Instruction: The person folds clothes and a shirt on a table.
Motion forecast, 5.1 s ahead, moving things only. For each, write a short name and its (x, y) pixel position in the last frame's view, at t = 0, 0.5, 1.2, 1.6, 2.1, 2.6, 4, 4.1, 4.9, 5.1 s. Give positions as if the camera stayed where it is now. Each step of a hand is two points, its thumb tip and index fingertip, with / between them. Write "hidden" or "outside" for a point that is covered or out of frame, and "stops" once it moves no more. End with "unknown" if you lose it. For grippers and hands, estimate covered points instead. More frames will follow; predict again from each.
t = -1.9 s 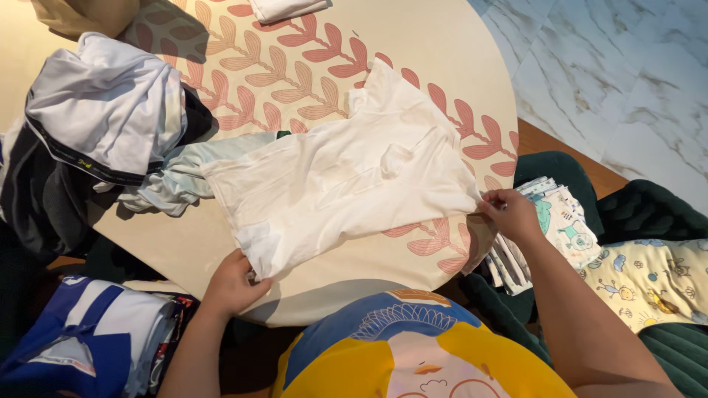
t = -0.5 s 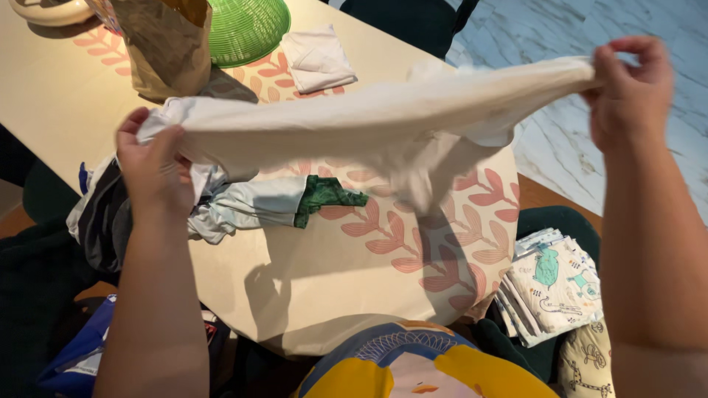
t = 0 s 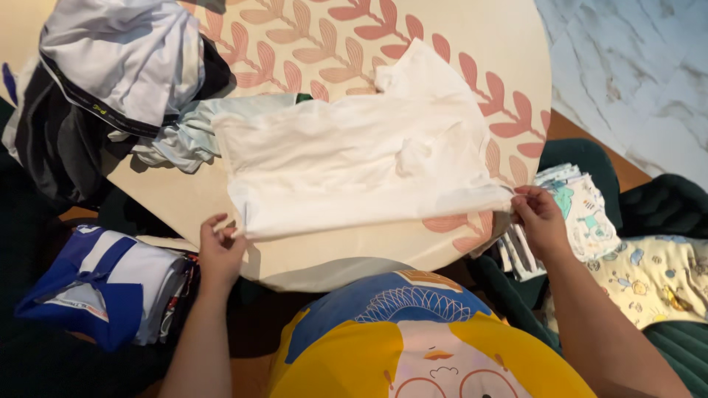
white T-shirt: (360, 164) (364, 176) (377, 183) (375, 188) (392, 195) (392, 195) (392, 195) (392, 195) (383, 203) (381, 208)
left hand: (247, 235)/(225, 214) (244, 259)/(222, 239) (254, 277)/(246, 252) (254, 272)/(236, 255) (350, 254)/(343, 221) (300, 260)/(276, 232) (382, 227)/(382, 212) (368, 238)/(367, 221) (267, 265)/(255, 257) (268, 284)/(241, 256)
right hand: (516, 199)/(518, 191) (521, 225)/(527, 214) (533, 229)/(539, 219) (528, 225)/(537, 216) (385, 258)/(377, 228) (481, 246)/(488, 212) (494, 185)/(500, 180) (483, 174)/(488, 166) (400, 253)/(394, 235) (411, 233)/(412, 225)

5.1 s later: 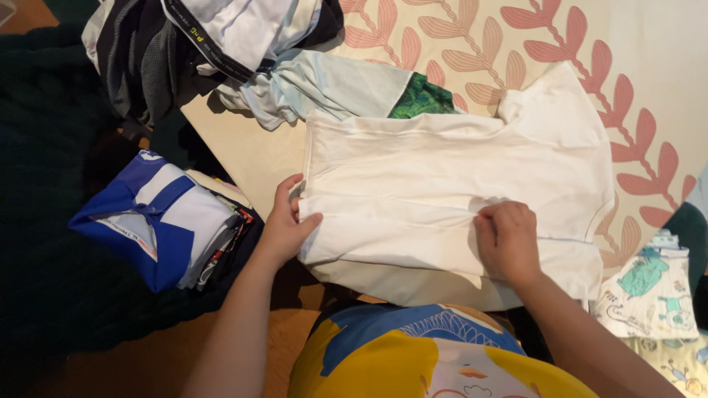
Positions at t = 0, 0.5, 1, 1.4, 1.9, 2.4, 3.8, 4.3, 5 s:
white T-shirt: (456, 186) (454, 181) (445, 176) (440, 182) (444, 189) (444, 189) (456, 228) (480, 238) (463, 233)
left hand: (320, 218)/(302, 181) (326, 231)/(307, 183) (319, 246)/(313, 237) (305, 242)/(293, 235) (362, 237)/(350, 197) (355, 186)/(350, 159) (324, 216)/(328, 203) (382, 210)/(379, 203) (334, 193)/(324, 182)
right hand: (478, 221)/(483, 213) (376, 218)/(376, 187) (315, 200)/(316, 191) (390, 239)/(384, 227) (463, 228)/(471, 209) (517, 182)/(535, 161) (609, 281)/(612, 272) (603, 237)/(612, 236) (522, 210)/(536, 195)

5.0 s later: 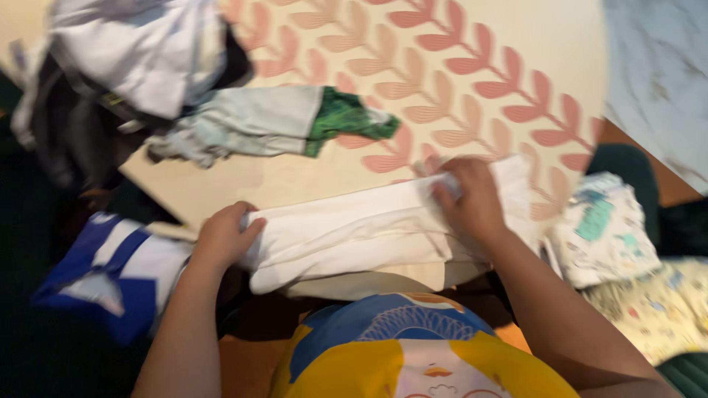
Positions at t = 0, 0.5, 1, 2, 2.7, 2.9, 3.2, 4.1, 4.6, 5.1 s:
white T-shirt: (387, 227) (388, 219) (373, 223) (370, 222) (374, 222) (376, 221) (359, 227) (361, 225) (379, 225) (371, 221)
left hand: (261, 219)/(251, 210) (254, 218)/(245, 204) (245, 221)/(238, 214) (243, 209)/(221, 210) (233, 215)/(236, 207) (228, 211)/(219, 210) (239, 262)/(232, 243) (271, 255)/(263, 219) (387, 240)/(385, 210) (423, 254)/(450, 251)
right hand: (438, 190)/(446, 171) (324, 249)/(314, 232) (315, 247)/(305, 231) (311, 245)/(304, 227) (315, 245)/(307, 227) (318, 244)/(311, 227) (320, 244)/(314, 239) (387, 257)/(387, 240) (449, 234)/(457, 227) (473, 271)/(476, 256)

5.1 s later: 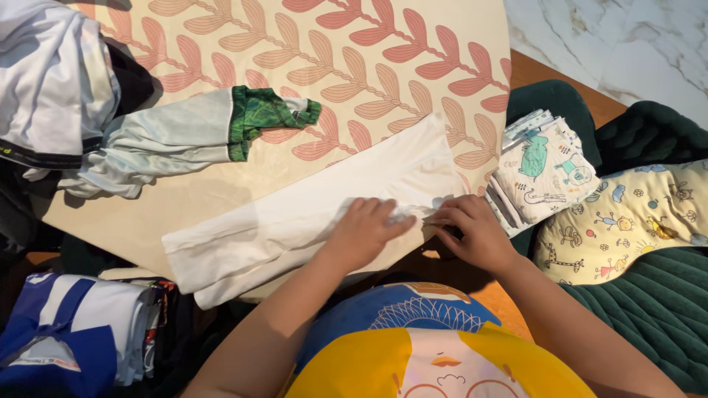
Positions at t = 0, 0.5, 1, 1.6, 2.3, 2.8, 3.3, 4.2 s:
white T-shirt: (326, 210) (318, 212) (303, 217) (288, 215) (296, 208) (305, 210) (331, 209) (394, 189)
left hand: (386, 229)/(411, 220) (385, 215)/(382, 209) (350, 181)/(338, 165) (340, 209)/(319, 176) (319, 231)/(315, 213) (198, 242)/(177, 234) (224, 268)/(210, 266) (338, 210)/(320, 188)
right hand: (439, 233)/(437, 217) (448, 206)/(441, 187) (404, 145)/(410, 138) (347, 176)/(345, 172) (325, 186)/(326, 175) (311, 237)/(306, 225) (296, 251)/(274, 229) (440, 182)/(438, 172)

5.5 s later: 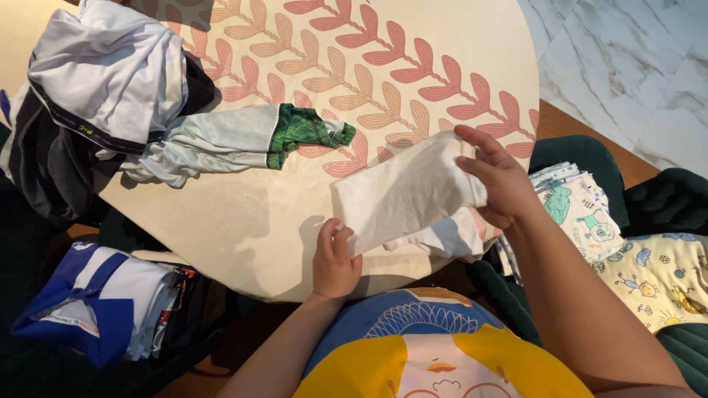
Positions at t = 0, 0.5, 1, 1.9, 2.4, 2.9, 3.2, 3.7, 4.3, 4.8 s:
white T-shirt: (407, 199) (398, 223) (397, 223) (377, 222) (387, 226) (387, 226) (386, 227) (377, 228) (364, 230) (352, 226)
left hand: (354, 254)/(349, 229) (333, 257)/(336, 245) (330, 221)/(323, 210) (339, 205)/(334, 185) (336, 229)/(329, 218) (335, 218)/(333, 224) (319, 208)/(317, 214) (325, 245)/(298, 222) (323, 244)/(318, 231) (299, 209)/(312, 192)
right hand: (458, 160)/(456, 130) (456, 222)/(456, 195) (462, 238)/(457, 203) (385, 241)/(385, 205) (396, 248)/(384, 211) (396, 249)/(383, 212) (395, 249)/(383, 212) (381, 254)/(372, 218) (355, 246)/(348, 190) (359, 192)/(353, 176)

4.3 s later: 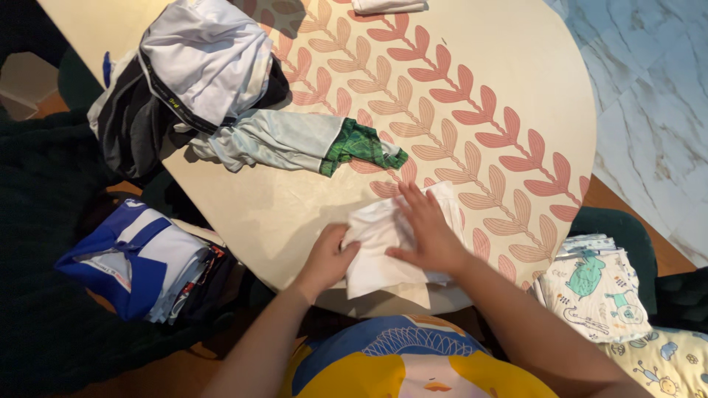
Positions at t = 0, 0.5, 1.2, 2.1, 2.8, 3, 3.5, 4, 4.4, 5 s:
white T-shirt: (398, 241) (388, 234) (431, 210) (471, 240) (461, 238) (464, 238) (461, 238) (470, 246) (469, 252) (469, 257)
left hand: (356, 244)/(354, 232) (347, 205)/(358, 194) (413, 196)/(416, 177) (408, 290)/(418, 284) (401, 290)/(397, 286) (403, 288)/(401, 286) (398, 286)/(389, 284) (466, 296)/(482, 274) (470, 299)/(488, 274) (450, 326)/(477, 282)
right hand: (389, 252)/(396, 198) (406, 202)/(401, 187) (463, 211)/(459, 191) (480, 281)/(481, 269) (441, 269)/(438, 256) (437, 253)/(427, 234) (426, 240)/(424, 231) (483, 308)/(482, 308) (465, 332)/(477, 322) (465, 323)/(465, 321)

